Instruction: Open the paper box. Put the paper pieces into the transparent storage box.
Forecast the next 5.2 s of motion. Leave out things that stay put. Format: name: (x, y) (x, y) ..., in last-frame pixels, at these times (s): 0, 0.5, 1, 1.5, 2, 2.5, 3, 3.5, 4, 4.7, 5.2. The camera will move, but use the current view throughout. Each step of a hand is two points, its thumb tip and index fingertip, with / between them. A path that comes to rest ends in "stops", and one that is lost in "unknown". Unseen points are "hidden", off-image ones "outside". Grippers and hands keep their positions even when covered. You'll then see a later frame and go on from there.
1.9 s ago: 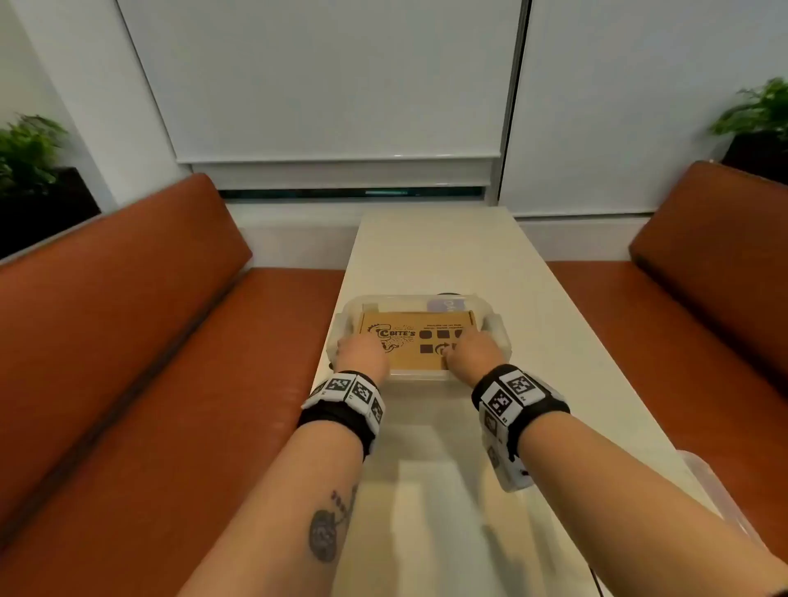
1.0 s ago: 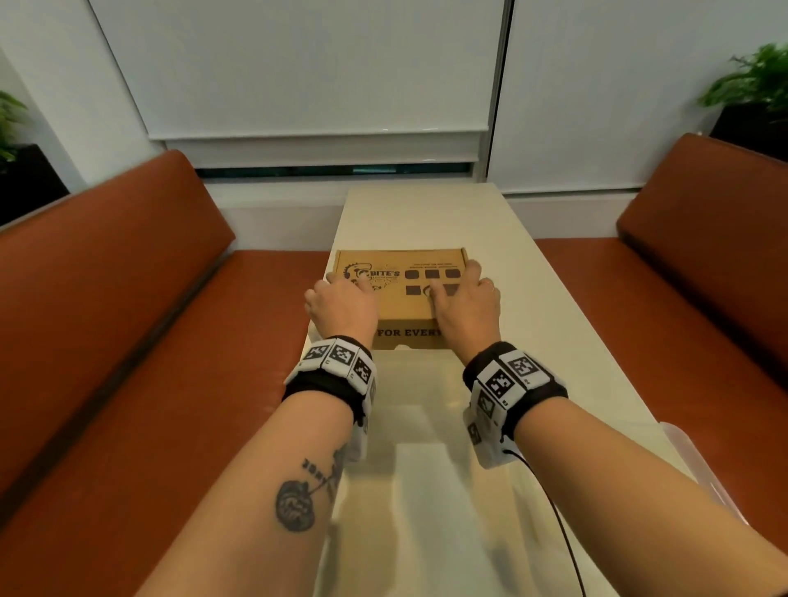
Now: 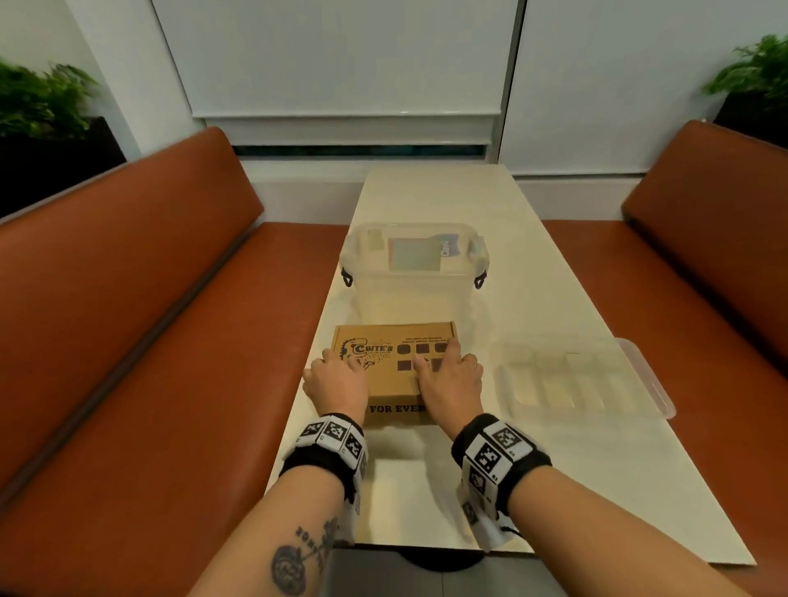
brown cardboard box: (394, 369) (399, 387) (401, 385) (398, 383) (398, 383) (401, 370) (404, 356) (398, 362) stops
left hand: (348, 353)/(331, 358) (334, 377)/(336, 369) (328, 369)/(339, 375) (334, 369)/(341, 368) (334, 369)/(342, 368) (359, 359)/(362, 330) (341, 298)/(346, 321) (339, 299)/(337, 316) (339, 338)/(329, 337) (327, 356)/(328, 357) (328, 359)/(329, 352)
right hand: (420, 352)/(449, 339) (407, 378)/(434, 353) (399, 427)/(385, 378) (395, 432)/(378, 379) (407, 419)/(381, 362) (417, 317)/(411, 281) (468, 311)/(459, 314) (462, 326)/(458, 324) (454, 333)/(468, 356) (400, 424)/(423, 385) (401, 412)/(414, 388)

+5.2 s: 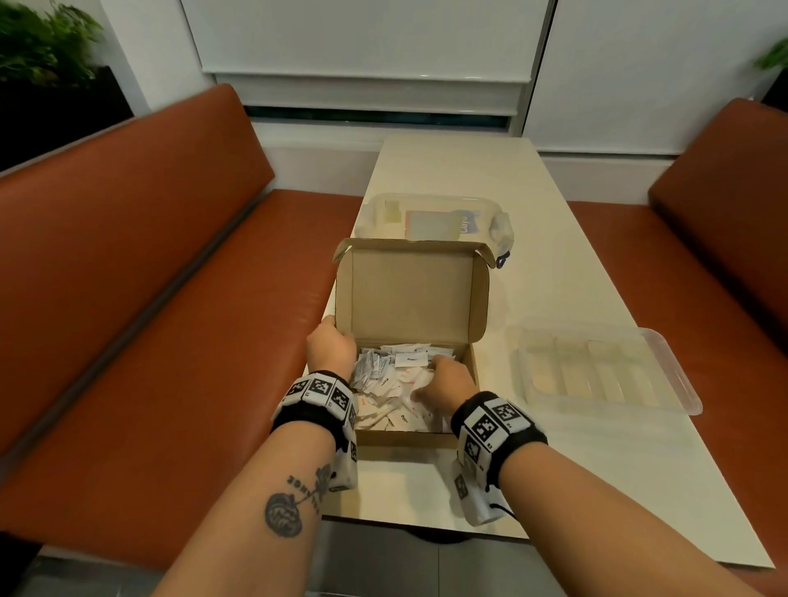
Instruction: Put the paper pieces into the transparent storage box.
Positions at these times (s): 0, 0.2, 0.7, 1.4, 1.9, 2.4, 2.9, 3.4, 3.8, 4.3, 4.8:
bunch of white paper pieces: hidden (426, 383) (430, 331) (406, 335) (405, 336) (435, 334) (508, 326) (536, 331) (514, 321) (517, 332) (508, 320)
white paper piece: hidden hidden hidden hidden hidden hidden hidden hidden (565, 336) (550, 340) (566, 359)
left hand: (340, 334)/(340, 326) (345, 323)/(333, 305) (395, 316)/(408, 347) (413, 329)/(421, 329) (406, 326)/(410, 327) (435, 324)/(435, 321) (512, 315)/(508, 311) (536, 316)/(531, 314) (523, 313)/(514, 314) (526, 328)/(523, 323) (514, 318)/(510, 312)
right hand: (413, 392)/(427, 368) (417, 384)/(427, 359) (426, 330)/(438, 313) (415, 339)/(411, 326) (432, 346)/(434, 337) (451, 363)/(458, 337) (535, 364)/(538, 338) (564, 361)/(566, 342) (573, 359)/(581, 353) (553, 342)/(555, 346) (563, 353)/(569, 348)

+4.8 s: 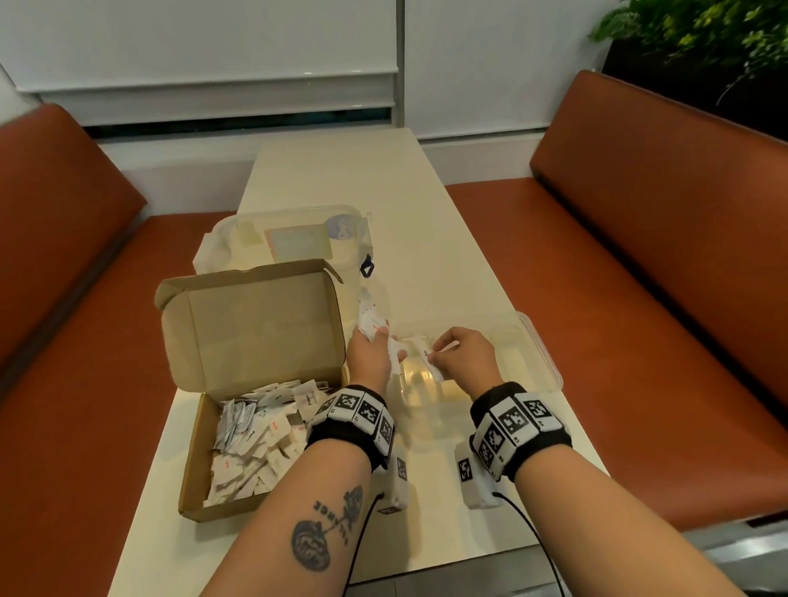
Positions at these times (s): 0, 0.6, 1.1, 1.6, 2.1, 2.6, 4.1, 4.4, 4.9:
bunch of white paper pieces: (379, 332) (375, 337) (375, 337) (375, 334) (373, 338) (379, 334) (391, 336) (386, 330) (409, 353)
white paper piece: (432, 366) (406, 381) (405, 381) (407, 384) (408, 387) stops
left hand: (382, 330)/(382, 323) (376, 332)/(379, 326) (378, 330)/(382, 324) (378, 329)/(381, 320) (377, 335)/(381, 327) (381, 329)/(389, 324) (397, 322)/(395, 317) (390, 325)/(382, 300) (421, 330)/(419, 326)
right hand: (432, 358)/(435, 353) (420, 380)/(411, 375) (412, 372)/(407, 379) (403, 380)/(404, 389) (406, 371)/(399, 371) (410, 337)/(405, 333) (427, 301)/(430, 293) (432, 300)/(431, 287) (423, 306)/(427, 297)

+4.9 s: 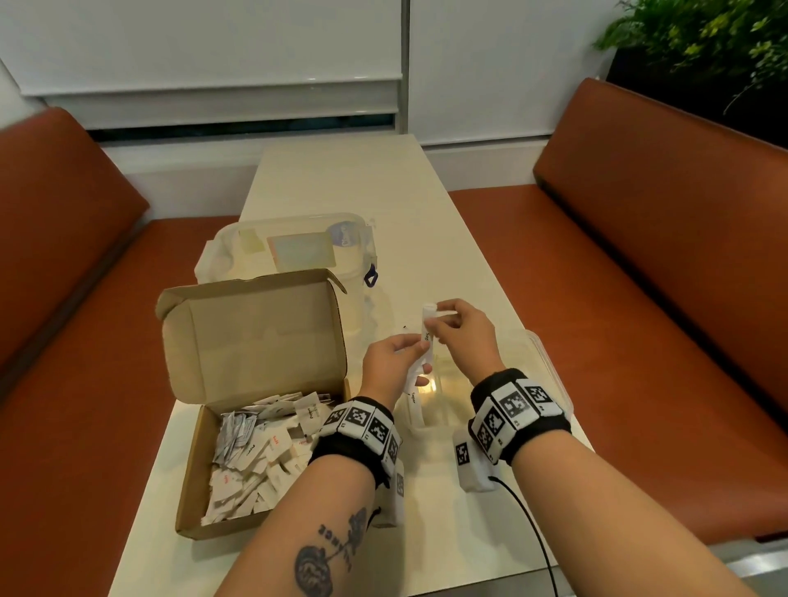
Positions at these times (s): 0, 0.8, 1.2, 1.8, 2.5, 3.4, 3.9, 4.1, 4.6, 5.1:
bunch of white paper pieces: (414, 366) (399, 379) (399, 381) (399, 382) (416, 366) (399, 371) (422, 369) (427, 369) (405, 362) (400, 362)
white paper piece: (428, 321) (421, 376) (418, 401) (418, 401) hidden hidden hidden hidden hidden hidden
white paper piece: hidden hidden hidden hidden hidden (425, 361) (435, 357) (442, 359) (434, 365) (427, 364)
left hand: (426, 342)/(424, 338) (400, 356)/(405, 347) (399, 357)/(403, 347) (398, 359)/(406, 348) (423, 357)/(416, 339) (401, 363)/(402, 339) (427, 355)/(423, 356) (432, 355)/(428, 350) (397, 350)/(400, 352) (393, 348)/(392, 348)
right hand: (428, 318)/(432, 309) (428, 374)/(422, 369) (431, 402)/(423, 381) (426, 405)/(417, 385) (434, 340)/(431, 345) (436, 349)/(425, 342) (430, 357)/(438, 346) (438, 353)/(448, 344) (448, 354)/(439, 356) (438, 354)/(434, 350)

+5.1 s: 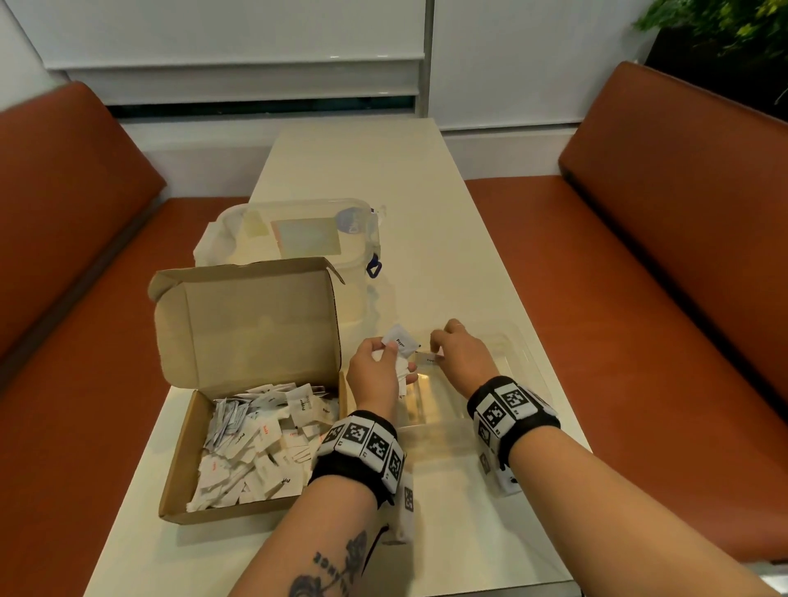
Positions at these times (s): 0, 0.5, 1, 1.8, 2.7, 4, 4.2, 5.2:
white paper piece: (401, 340) (404, 340) (405, 342) (429, 354) (427, 362) hidden hidden (433, 366)
white paper piece: hidden hidden hidden hidden hidden (426, 349) (431, 346) (462, 359)
left hand: (391, 343)/(391, 342) (393, 342)/(393, 341) (396, 344)/(396, 344) (395, 338)/(391, 327) (396, 345)/(395, 333) (415, 349)/(415, 329) (419, 348)/(416, 333) (403, 345)/(394, 322)
right hand: (439, 351)/(435, 347) (446, 342)/(440, 345) (445, 348)/(440, 351) (438, 340)/(434, 344) (440, 349)/(435, 346) (425, 343)/(429, 339) (435, 338)/(442, 330) (477, 345)/(472, 344)

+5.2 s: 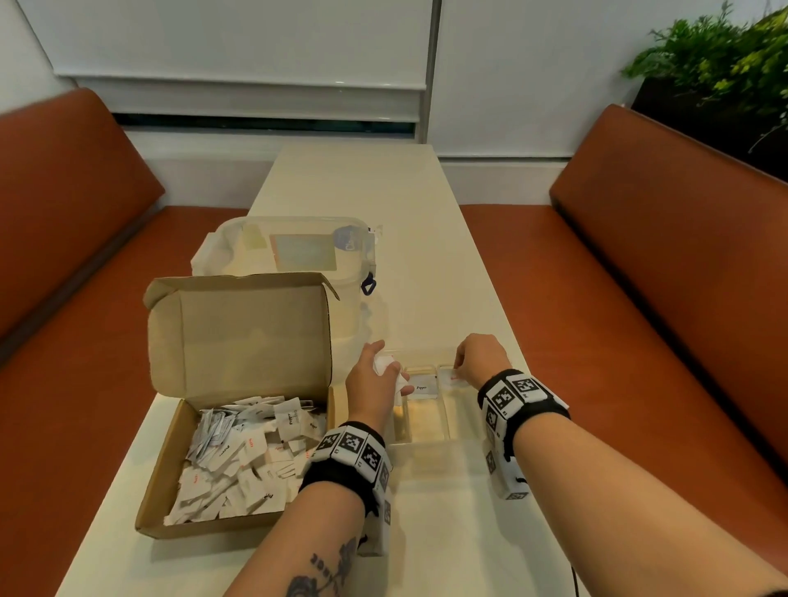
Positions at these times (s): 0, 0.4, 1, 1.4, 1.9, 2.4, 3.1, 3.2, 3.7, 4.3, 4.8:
bunch of white paper pieces: (388, 369) (389, 370) (389, 368) (398, 364) (395, 362) (386, 373) (383, 374) (382, 374) (383, 376) (395, 358) (414, 367)
white paper piece: hidden hidden hidden hidden (411, 350) (443, 365) (450, 380) (450, 380) (450, 380) hidden hidden
left hand: (393, 363)/(385, 339) (395, 363)/(387, 340) (398, 362)/(379, 336) (420, 359)/(409, 345) (401, 353)/(400, 343) (389, 362)/(384, 341) (382, 366)/(376, 344) (383, 367)/(376, 344) (384, 367)/(376, 344) (388, 332)/(389, 330) (409, 352)/(416, 340)
right hand: (466, 366)/(461, 365) (469, 367)/(462, 365) (453, 364)/(453, 359) (407, 349)/(410, 348) (409, 353)/(423, 345) (452, 354)/(445, 352) (467, 372)/(453, 370) (470, 373)/(455, 371) (471, 369)/(455, 368) (409, 334)/(409, 346) (422, 355)/(430, 354)

